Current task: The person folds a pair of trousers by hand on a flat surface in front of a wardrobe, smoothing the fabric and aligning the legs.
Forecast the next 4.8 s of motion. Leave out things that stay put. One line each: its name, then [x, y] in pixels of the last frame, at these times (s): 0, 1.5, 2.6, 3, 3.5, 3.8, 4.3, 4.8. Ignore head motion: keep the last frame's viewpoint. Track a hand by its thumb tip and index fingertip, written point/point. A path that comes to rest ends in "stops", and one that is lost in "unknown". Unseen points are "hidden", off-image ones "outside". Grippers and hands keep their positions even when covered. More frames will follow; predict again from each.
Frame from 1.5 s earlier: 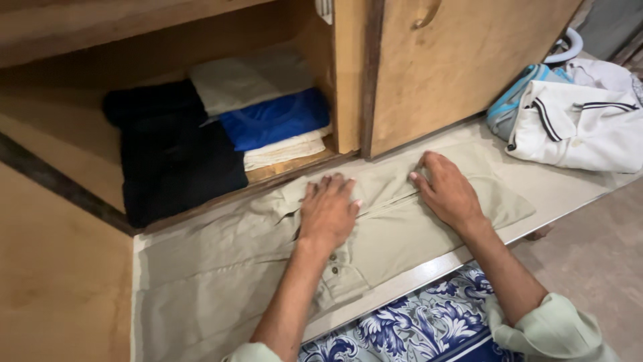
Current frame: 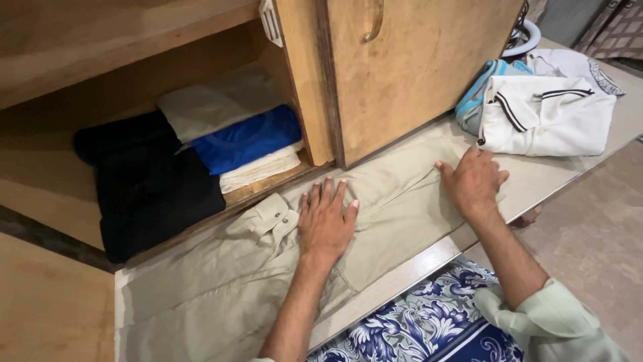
khaki garment with buttoned cuffs: [306, 246] [302, 252] [302, 255] [302, 255] [302, 255] [302, 255] [310, 242] [321, 237]
left hand: [355, 204]/[341, 180] [284, 235]/[262, 223] [272, 268]/[245, 244] [283, 280]/[257, 251] [289, 276]/[263, 245] [293, 276]/[268, 245] [373, 225]/[370, 208] [401, 186]/[399, 182]
right hand: [439, 164]/[471, 156] [355, 198]/[352, 175] [282, 249]/[272, 221] [289, 250]/[279, 220] [314, 238]/[305, 204] [379, 190]/[375, 165] [455, 171]/[465, 156] [474, 193]/[476, 179]

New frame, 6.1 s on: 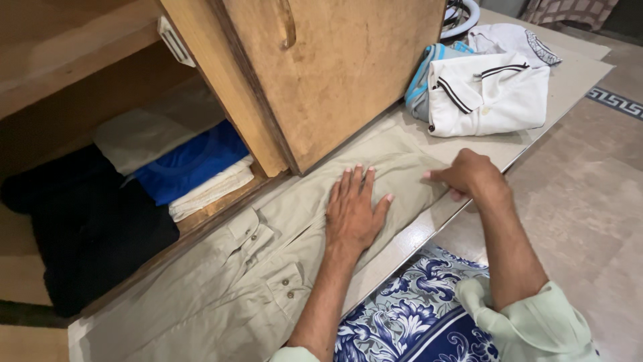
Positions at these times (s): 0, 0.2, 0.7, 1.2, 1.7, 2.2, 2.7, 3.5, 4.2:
khaki garment with buttoned cuffs: [271, 261] [272, 258] [274, 255] [276, 255] [274, 252] [271, 254] [273, 252] [232, 293] [234, 294]
left hand: [389, 197]/[369, 167] [392, 196]/[369, 166] [396, 193]/[373, 162] [396, 191]/[375, 159] [394, 192]/[371, 159] [394, 193]/[371, 162] [394, 194]/[371, 163] [284, 189]/[313, 188] [289, 236]/[278, 218]
right hand: [430, 174]/[459, 184] [435, 177]/[454, 163] [417, 158]/[419, 143] [396, 169]/[399, 145] [409, 159]/[431, 149] [404, 154]/[422, 144] [402, 157]/[413, 137] [323, 198]/[319, 169] [314, 225]/[313, 192]

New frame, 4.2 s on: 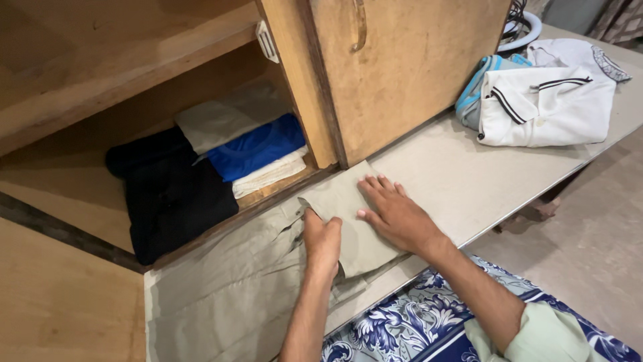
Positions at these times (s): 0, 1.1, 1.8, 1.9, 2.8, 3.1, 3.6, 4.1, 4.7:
khaki garment with buttoned cuffs: [281, 263] [278, 272] [266, 270] [264, 270] [264, 269] [266, 269] [271, 270] [275, 270] [280, 267]
left hand: [337, 218]/[328, 201] [342, 233]/[316, 210] [340, 234]/[313, 212] [339, 233]/[312, 210] [336, 234]/[309, 212] [336, 235]/[309, 213] [337, 235]/[310, 213] [336, 234]/[309, 212] [329, 239]/[297, 220]
right hand: [362, 209]/[364, 179] [351, 215]/[354, 184] [342, 204]/[350, 172] [340, 202]/[349, 171] [339, 202]/[347, 172] [343, 199]/[351, 172] [366, 185]/[382, 180] [367, 185]/[390, 188] [374, 188]/[391, 185]

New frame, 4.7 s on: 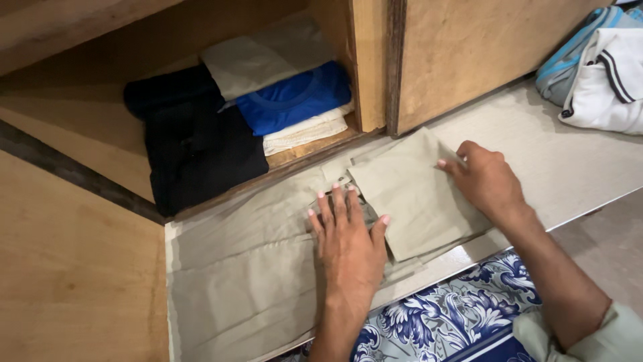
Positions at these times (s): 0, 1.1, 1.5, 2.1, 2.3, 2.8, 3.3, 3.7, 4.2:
khaki garment with buttoned cuffs: [321, 239] [335, 240] [334, 240] [344, 241] [346, 238] [337, 239] [298, 256] stops
left hand: [386, 218]/[348, 190] [417, 229]/[378, 193] [408, 228]/[365, 191] [406, 226]/[366, 192] [407, 228]/[367, 193] [387, 218]/[373, 193] [333, 193]/[350, 197] [349, 208]/[337, 187] [351, 220]/[341, 186]
right hand: [439, 164]/[458, 163] [468, 160]/[490, 149] [471, 158]/[493, 149] [477, 162]/[500, 159] [484, 166]/[499, 143] [456, 166]/[467, 144] [352, 247]/[341, 214] [377, 202]/[372, 184] [362, 216]/[360, 177]

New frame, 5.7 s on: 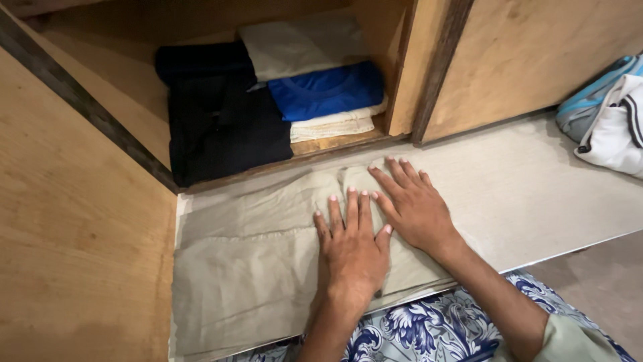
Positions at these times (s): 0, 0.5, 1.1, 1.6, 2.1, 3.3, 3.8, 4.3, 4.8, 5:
khaki garment with buttoned cuffs: [306, 251] [308, 246] [313, 246] [315, 248] [320, 242] [337, 237] stops
left hand: [389, 228]/[363, 191] [388, 234]/[364, 196] [391, 239]/[364, 200] [395, 247]/[363, 203] [397, 245]/[364, 202] [419, 254]/[385, 207] [420, 262]/[381, 211] stops
right hand: [376, 197]/[375, 164] [378, 194]/[379, 162] [377, 197]/[380, 163] [388, 188]/[396, 154] [411, 178]/[432, 195] [389, 192]/[399, 157] [381, 200]/[379, 166] [377, 196]/[377, 160] [395, 178]/[398, 149] [432, 167]/[454, 153]

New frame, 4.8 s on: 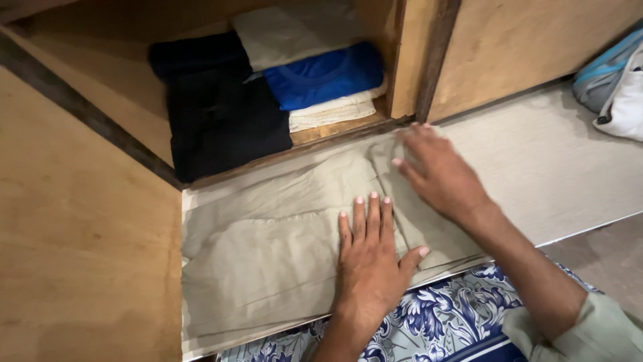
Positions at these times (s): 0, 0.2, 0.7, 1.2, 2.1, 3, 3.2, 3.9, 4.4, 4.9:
khaki garment with buttoned cuffs: [337, 229] [340, 231] [341, 231] [345, 228] [309, 231] [302, 238] [303, 238] [297, 244] stops
left hand: [426, 246]/[382, 198] [426, 246]/[381, 197] [430, 247]/[391, 198] [423, 243]/[388, 200] [328, 204]/[362, 183] [346, 208]/[357, 196] [341, 211]/[343, 200] [335, 221]/[301, 184] [340, 221]/[319, 185] [380, 260]/[318, 196]
right hand: [396, 163]/[399, 133] [435, 149]/[458, 133] [439, 166]/[478, 179] [443, 170]/[460, 161] [372, 182]/[381, 164] [371, 176]/[368, 151] [367, 181]/[364, 150] [346, 213]/[344, 172] [344, 215]/[345, 173] [350, 213]/[346, 173]

